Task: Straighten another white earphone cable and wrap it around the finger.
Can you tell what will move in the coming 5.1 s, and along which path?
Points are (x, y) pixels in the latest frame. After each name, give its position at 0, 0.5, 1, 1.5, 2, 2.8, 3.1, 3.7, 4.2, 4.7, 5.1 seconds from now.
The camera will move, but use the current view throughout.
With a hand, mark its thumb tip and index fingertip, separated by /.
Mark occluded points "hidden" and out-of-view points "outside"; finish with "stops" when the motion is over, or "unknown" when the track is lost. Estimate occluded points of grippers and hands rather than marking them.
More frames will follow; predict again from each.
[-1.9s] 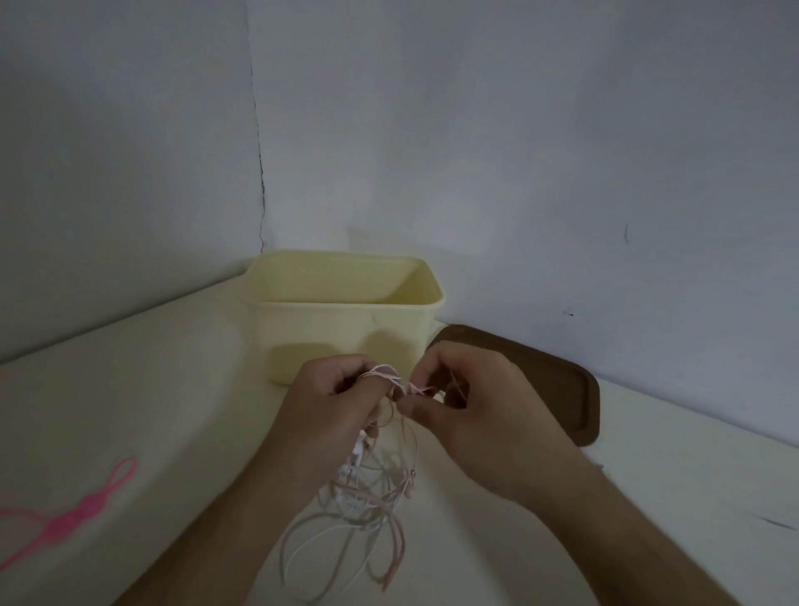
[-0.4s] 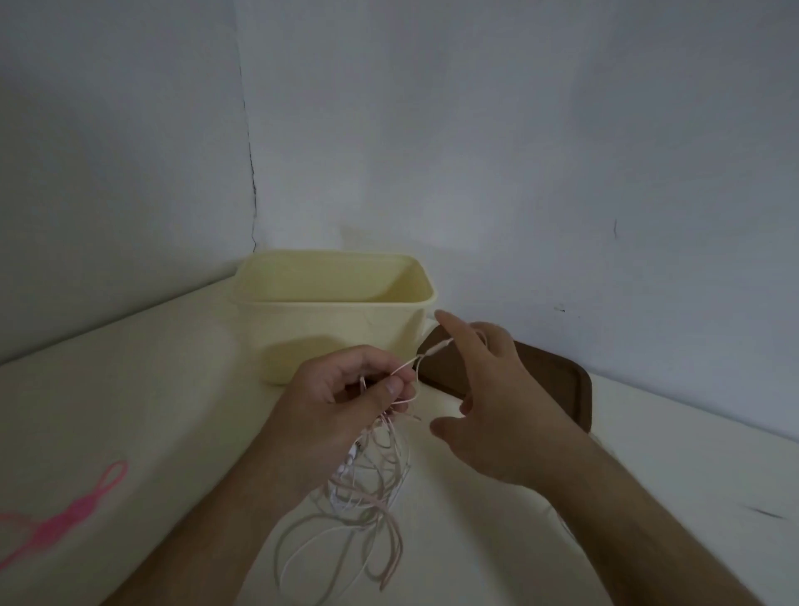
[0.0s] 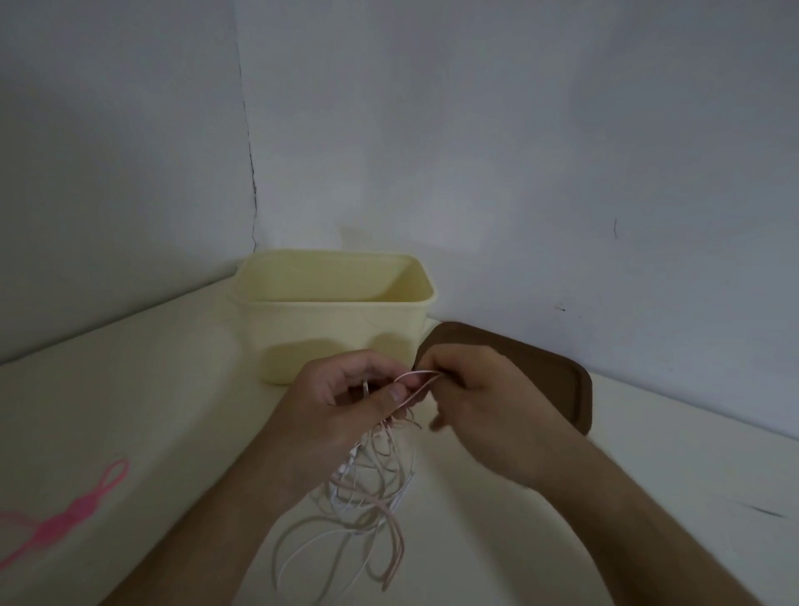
white earphone cable: (424, 375) (446, 331) (461, 298) (493, 268) (540, 257) (553, 272) (563, 263) (442, 299) (502, 256) (523, 247) (454, 357)
tangled bunch of pink and white earphones: (365, 490) (371, 497) (367, 488) (374, 496) (389, 471) (386, 474) (372, 482) (387, 490) (365, 487) stops
left hand: (406, 389)/(418, 385) (393, 406)/(416, 393) (343, 405)/(373, 382) (394, 389)/(418, 397) (403, 411)/(404, 396) (369, 392)/(403, 404) (379, 414)/(402, 396) (429, 390)/(436, 333) (359, 370)/(375, 352) (378, 358)/(387, 370) (368, 352)/(386, 356)
right hand: (443, 381)/(425, 404) (484, 320)/(461, 330) (475, 317)/(439, 314) (497, 293)/(462, 278) (542, 282)/(510, 260) (559, 294)/(528, 277) (568, 285)/(543, 267) (457, 320)/(423, 327) (509, 287)/(476, 279) (528, 280)/(494, 248) (513, 359)/(484, 366)

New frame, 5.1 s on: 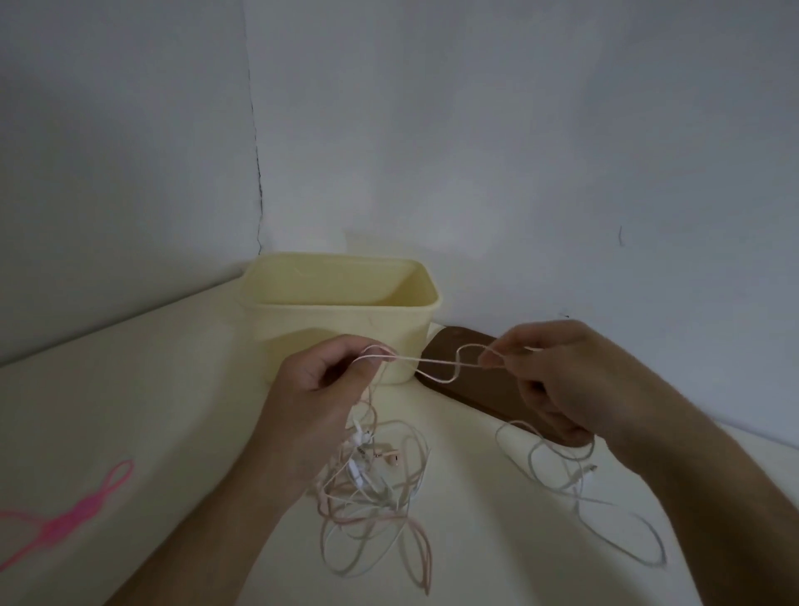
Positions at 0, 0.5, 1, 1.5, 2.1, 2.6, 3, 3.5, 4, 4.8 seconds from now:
white earphone cable: (459, 362) (409, 384) (440, 366) (462, 349) (450, 352) (446, 333) (447, 337) (447, 333) (446, 335) (449, 319)
left hand: (374, 356)/(391, 360) (403, 381)/(412, 388) (409, 399)/(406, 374) (383, 401)/(401, 391) (401, 380)/(424, 389) (415, 400)/(415, 416) (389, 382)/(387, 404) (410, 407)/(392, 394) (409, 400)/(381, 397) (394, 391)/(409, 395)
right hand: (518, 365)/(489, 371) (418, 409)/(393, 363) (458, 354)/(465, 380) (490, 336)/(531, 358) (471, 340)/(454, 360) (466, 340)/(443, 354) (476, 338)/(454, 352) (476, 338)/(455, 351) (470, 338)/(451, 352) (465, 345)/(428, 325)

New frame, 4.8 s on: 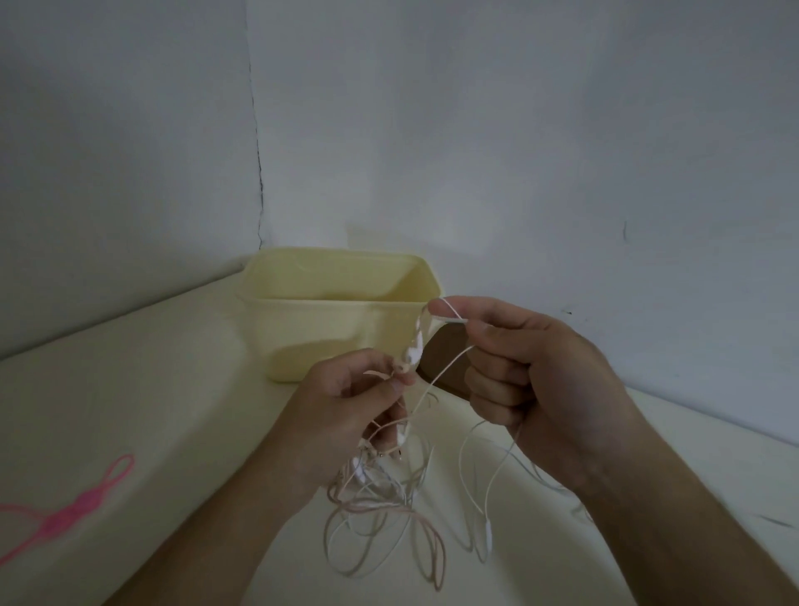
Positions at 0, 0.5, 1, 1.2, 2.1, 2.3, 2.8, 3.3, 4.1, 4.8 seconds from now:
white earphone cable: (452, 315) (463, 318) (443, 340) (438, 344) (453, 355) (462, 354) (474, 351) (435, 377) (445, 367) (448, 374)
left hand: (396, 387)/(411, 391) (373, 401)/(397, 402) (431, 400)/(411, 362) (422, 393)/(414, 381) (420, 414)/(421, 383) (415, 409)/(419, 392) (397, 393)/(412, 388) (398, 385)/(409, 385) (418, 390)/(418, 381) (409, 382)/(402, 390)
right hand: (468, 341)/(432, 321) (479, 338)/(445, 321) (454, 355)/(418, 347) (451, 358)/(417, 352) (470, 349)/(440, 340) (485, 344)/(454, 330) (502, 343)/(470, 337) (462, 385)/(438, 397) (433, 363)/(435, 386) (423, 368)/(442, 381)

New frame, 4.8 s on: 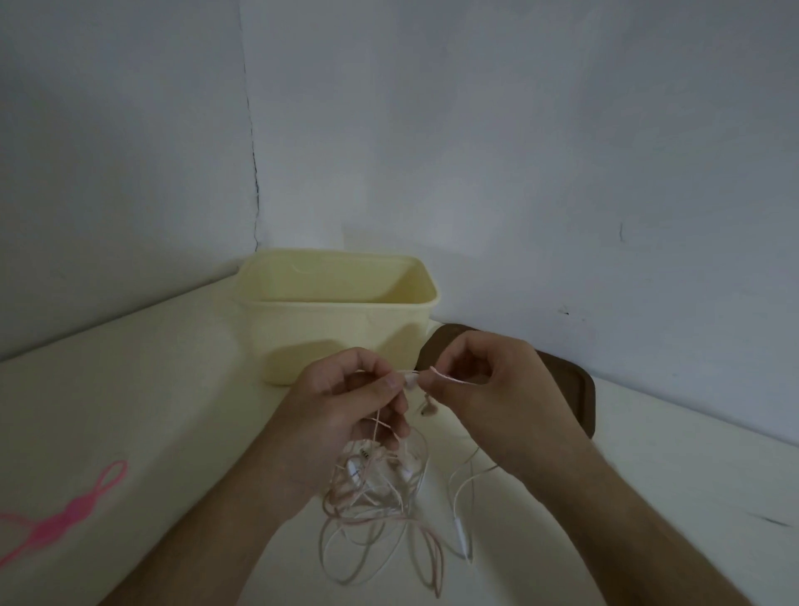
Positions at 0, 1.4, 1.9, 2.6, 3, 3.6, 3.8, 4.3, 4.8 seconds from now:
white earphone cable: (443, 376) (447, 386) (418, 340) (414, 394) (463, 363) (443, 373) (405, 391) (414, 370) (416, 352)
tangled bunch of pink and white earphones: (375, 497) (399, 480) stops
left hand: (404, 385)/(397, 393) (399, 386)/(396, 327) (347, 339)/(370, 342) (425, 376)/(410, 418) (385, 363)/(402, 348) (362, 359)/(372, 354) (422, 386)/(424, 407) (359, 346)/(371, 327) (335, 334)/(343, 367)
right hand: (419, 370)/(437, 383) (451, 371)/(420, 364) (490, 356)/(456, 348) (420, 401)/(410, 398) (469, 371)/(465, 377) (457, 357)/(466, 376) (409, 407)/(409, 396) (429, 377)/(434, 387) (459, 360)/(471, 386)

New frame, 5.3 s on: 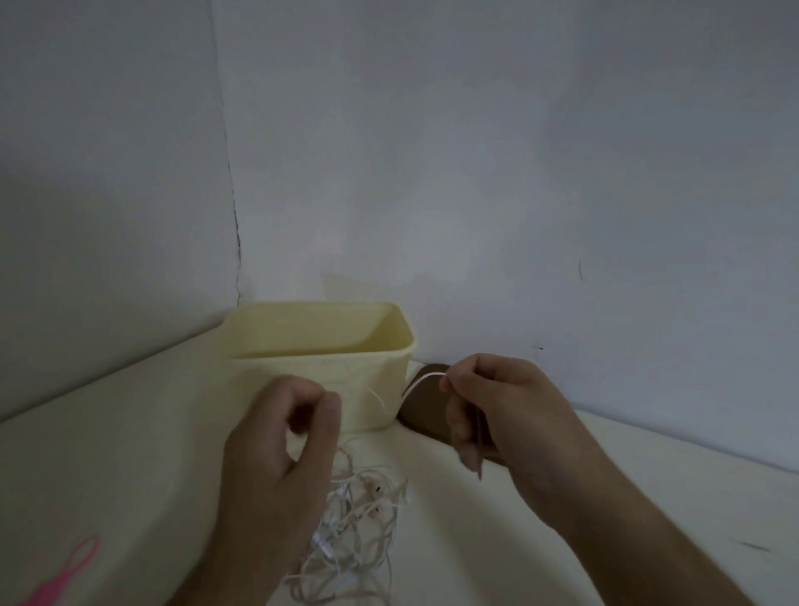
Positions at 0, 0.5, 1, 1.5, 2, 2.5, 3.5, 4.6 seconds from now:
white earphone cable: (418, 381) (344, 408) (391, 409) (350, 405) (376, 438) (363, 416) (357, 396) (392, 455)
left hand: (334, 401)/(334, 424) (362, 411)/(400, 439) (371, 427)/(386, 467) (363, 430)/(391, 389) (381, 428)/(403, 440) (376, 430)/(388, 397) (359, 413)/(377, 385) (386, 441)/(418, 456)
right hand: (460, 378)/(449, 402) (400, 421)/(405, 443) (405, 403)/(407, 428) (399, 445)/(394, 472) (385, 438)/(405, 462) (403, 436)/(396, 457) (372, 459)/(387, 486) (411, 409)/(421, 436)

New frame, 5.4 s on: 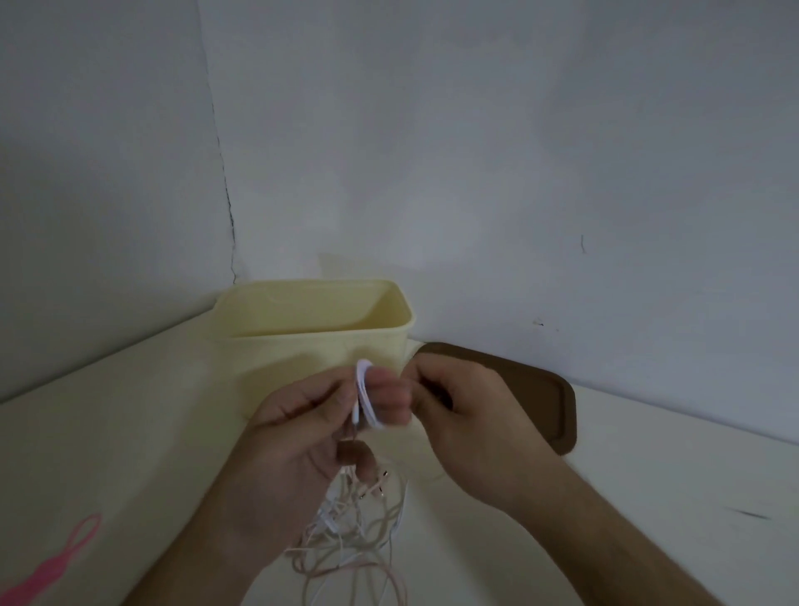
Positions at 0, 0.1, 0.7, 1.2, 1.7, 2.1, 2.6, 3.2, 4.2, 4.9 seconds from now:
white earphone cable: (365, 394) (360, 369) (371, 406) (382, 420) (367, 391) (368, 398) (372, 401) (373, 401) (365, 396) (389, 428)
left hand: (366, 388)/(393, 387) (344, 385)/(381, 358) (362, 397)/(378, 429) (381, 392)/(402, 431) (346, 382)/(348, 427) (358, 392)/(351, 430) (358, 396)/(357, 438) (359, 395)/(357, 437) (350, 403)/(367, 409) (388, 427)/(411, 444)
right hand: (408, 387)/(414, 415) (398, 405)/(401, 431) (398, 381)/(412, 409) (406, 389)/(414, 416) (414, 381)/(399, 388) (433, 358)/(419, 368) (420, 368)/(408, 383) (418, 378)/(392, 392) (413, 379)/(423, 419) (391, 402)/(396, 412)

